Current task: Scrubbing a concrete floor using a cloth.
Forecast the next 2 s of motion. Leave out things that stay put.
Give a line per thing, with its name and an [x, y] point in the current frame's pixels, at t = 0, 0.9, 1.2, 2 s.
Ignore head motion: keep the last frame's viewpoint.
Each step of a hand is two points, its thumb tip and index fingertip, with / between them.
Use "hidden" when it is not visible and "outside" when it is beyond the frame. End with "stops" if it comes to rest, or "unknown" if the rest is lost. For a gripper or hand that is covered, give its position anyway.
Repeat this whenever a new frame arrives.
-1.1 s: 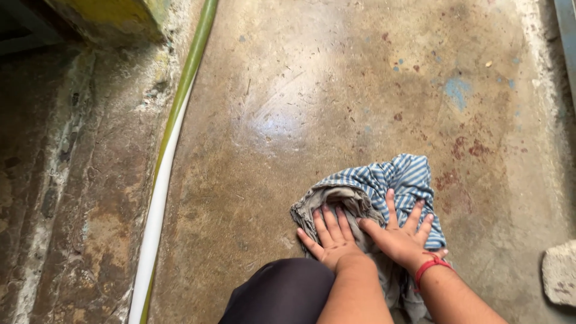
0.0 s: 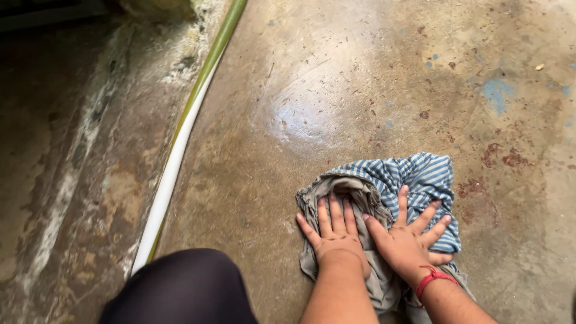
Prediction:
grey and blue-striped cloth: [383, 221] [397, 166] [440, 204] [536, 304]
left hand: [360, 259]/[342, 201] [383, 211]/[349, 169] [432, 258]/[393, 199] outside/[474, 271]
right hand: [365, 216]/[406, 186] [405, 149]/[406, 125] [437, 189]/[447, 158] [526, 296]/[553, 260]

